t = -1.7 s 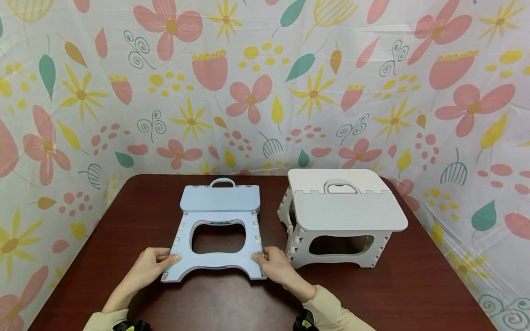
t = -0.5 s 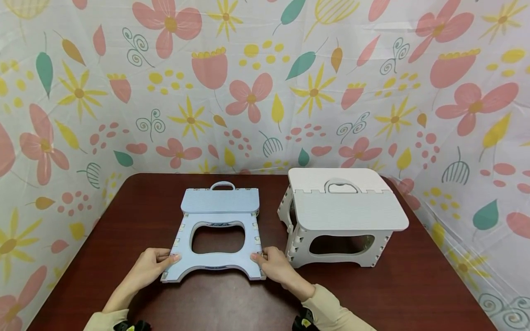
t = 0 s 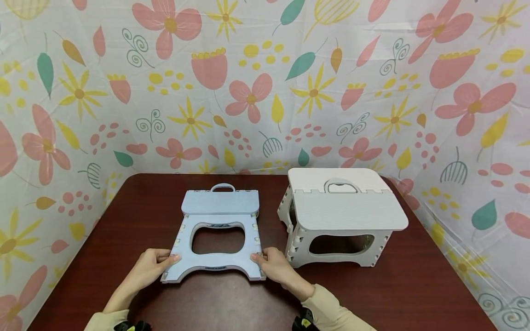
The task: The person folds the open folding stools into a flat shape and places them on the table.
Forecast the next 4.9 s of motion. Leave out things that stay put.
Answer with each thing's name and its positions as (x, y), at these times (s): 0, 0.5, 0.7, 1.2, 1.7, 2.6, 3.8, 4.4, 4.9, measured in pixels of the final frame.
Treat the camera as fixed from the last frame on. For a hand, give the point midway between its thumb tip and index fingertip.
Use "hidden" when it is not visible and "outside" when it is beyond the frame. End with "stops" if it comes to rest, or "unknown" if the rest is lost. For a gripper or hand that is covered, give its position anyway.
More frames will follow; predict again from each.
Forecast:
left hand: (187, 255) (186, 255) (186, 255) (185, 255) (185, 255) (184, 258) (184, 255) (193, 241) (223, 244)
right hand: (262, 259) (262, 259) (262, 259) (264, 258) (265, 258) (264, 265) (267, 265) (272, 261) (297, 263)

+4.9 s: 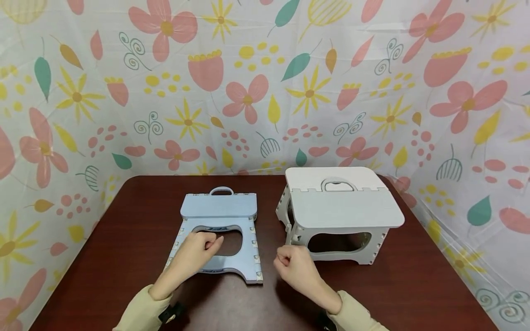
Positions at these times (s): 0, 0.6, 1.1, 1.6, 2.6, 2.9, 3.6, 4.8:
left hand: (222, 244) (246, 241) (264, 242) (280, 239) (291, 240) (295, 242) (305, 240) (305, 241)
right hand: (296, 261) (329, 259) (334, 265) (348, 272) (375, 268) (377, 266) (368, 245) (366, 242)

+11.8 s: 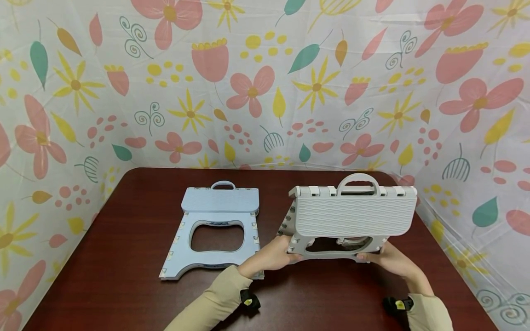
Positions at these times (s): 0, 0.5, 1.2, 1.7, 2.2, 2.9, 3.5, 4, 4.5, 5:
left hand: (313, 253) (314, 253) (313, 255) (313, 256) (312, 256) (305, 254) stops

